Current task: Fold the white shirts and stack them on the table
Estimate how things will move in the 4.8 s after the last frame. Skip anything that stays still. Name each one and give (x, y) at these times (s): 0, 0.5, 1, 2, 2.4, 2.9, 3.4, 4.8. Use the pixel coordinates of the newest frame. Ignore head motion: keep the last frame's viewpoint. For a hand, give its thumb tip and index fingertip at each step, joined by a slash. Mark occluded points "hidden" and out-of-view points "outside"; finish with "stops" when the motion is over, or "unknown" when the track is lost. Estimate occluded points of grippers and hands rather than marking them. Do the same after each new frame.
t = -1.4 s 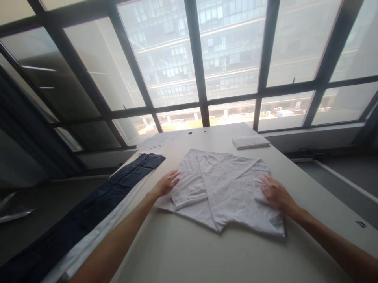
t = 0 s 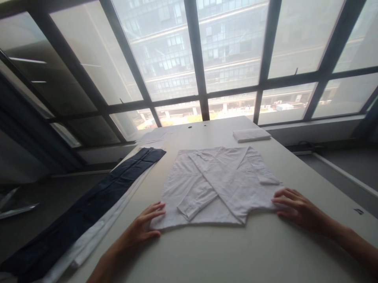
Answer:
white long-sleeved shirt: (217, 185) (219, 184) (217, 175) (219, 170) stops
left hand: (160, 234)/(167, 215) (155, 225)/(160, 223) (157, 193)/(160, 194) (170, 175)/(170, 171) (184, 176)/(187, 170) (215, 184)/(216, 173) (216, 184)/(217, 173) (219, 185)/(219, 174)
right hand: (280, 212)/(272, 203) (281, 207)/(277, 207) (276, 188)/(275, 188) (262, 170)/(261, 171) (252, 169)/(250, 166) (216, 185)/(217, 172) (239, 183)/(236, 170) unknown

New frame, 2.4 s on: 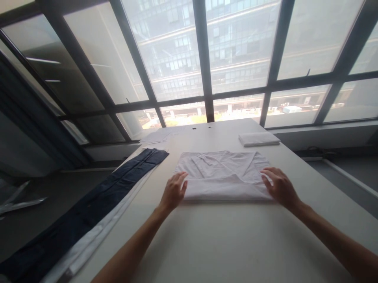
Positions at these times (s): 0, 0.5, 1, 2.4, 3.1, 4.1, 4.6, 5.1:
left hand: (186, 181)/(190, 175) (219, 191)/(220, 178) (220, 191)/(221, 178) (223, 193)/(224, 180) (179, 194)/(177, 182) (209, 209)/(212, 194) (203, 203)/(205, 189) (203, 205)/(204, 190)
right hand: (261, 178)/(257, 173) (220, 192)/(221, 178) (245, 191)/(242, 177) unknown

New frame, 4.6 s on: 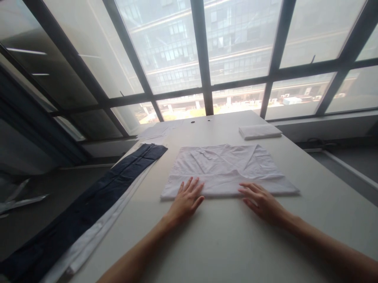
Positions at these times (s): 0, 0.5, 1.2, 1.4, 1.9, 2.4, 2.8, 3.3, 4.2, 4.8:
white long-sleeved shirt: (224, 171) (224, 171) (226, 179) (226, 179) (225, 178) (223, 181) (222, 182) stops
left hand: (203, 198)/(205, 184) (203, 200)/(204, 185) (209, 210)/(212, 194) (209, 212)/(212, 194) (209, 213)/(212, 195) (183, 166)/(184, 157) (180, 156)/(181, 152) (181, 154)/(182, 153) (170, 174)/(171, 175) (166, 180)/(172, 180)
right hand: (247, 197)/(238, 191) (245, 201)/(237, 192) (241, 210)/(233, 188) unknown

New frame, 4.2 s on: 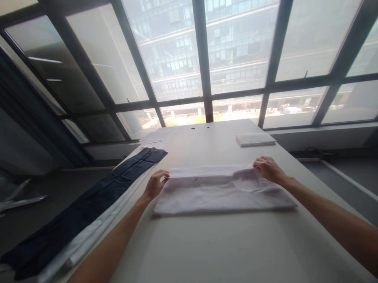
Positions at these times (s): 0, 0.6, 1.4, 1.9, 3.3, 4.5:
left hand: (169, 177)/(170, 178) (165, 182)/(171, 183) (216, 173)/(216, 165) (216, 172)/(216, 165) (225, 179)/(225, 167) (187, 170)/(185, 164)
right hand: (258, 167)/(255, 169) (259, 171)/(257, 174) (221, 171)/(219, 164) (252, 165)/(254, 160) (228, 175)/(225, 167) (229, 175)/(226, 168)

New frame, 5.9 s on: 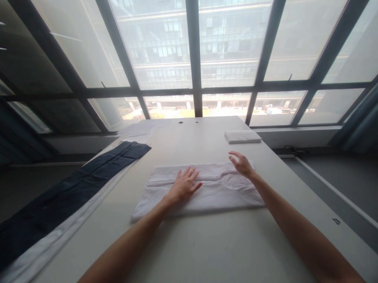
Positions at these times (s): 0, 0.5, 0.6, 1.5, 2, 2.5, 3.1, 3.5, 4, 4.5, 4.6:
white long-sleeved shirt: (200, 188) (202, 188) (202, 188) (201, 187) (192, 188) (188, 189) stops
left hand: (201, 183)/(200, 172) (224, 182)/(224, 173) (223, 181)/(224, 173) (222, 181)/(224, 174) (212, 162)/(215, 157) (212, 166)/(214, 163) (221, 177)/(220, 167) (227, 187)/(224, 171) (214, 172)/(212, 163) stops
right hand: (230, 156)/(228, 154) (260, 170)/(261, 173) (260, 173)/(261, 175) (256, 168)/(253, 165) (226, 167)/(224, 163) (227, 204)/(220, 185) (233, 176)/(226, 167) (220, 169)/(219, 163) (224, 165)/(220, 159) (212, 180)/(213, 168) (209, 184)/(211, 170)

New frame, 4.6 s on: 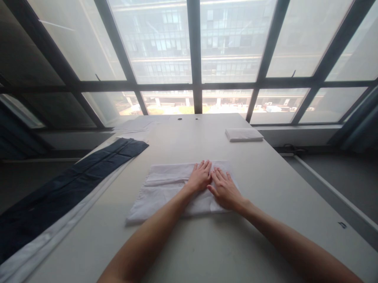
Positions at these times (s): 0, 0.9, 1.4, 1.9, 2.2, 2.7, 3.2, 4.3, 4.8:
left hand: (213, 173)/(212, 164) (214, 171)/(214, 161) (219, 178)/(219, 168) stops
right hand: (209, 185)/(211, 170) (218, 173)/(219, 165) (226, 167)/(227, 158) (228, 166)/(227, 160) (223, 172)/(222, 164) (227, 167)/(228, 159) (216, 199)/(216, 180) (227, 183)/(224, 174) (228, 179)/(227, 168)

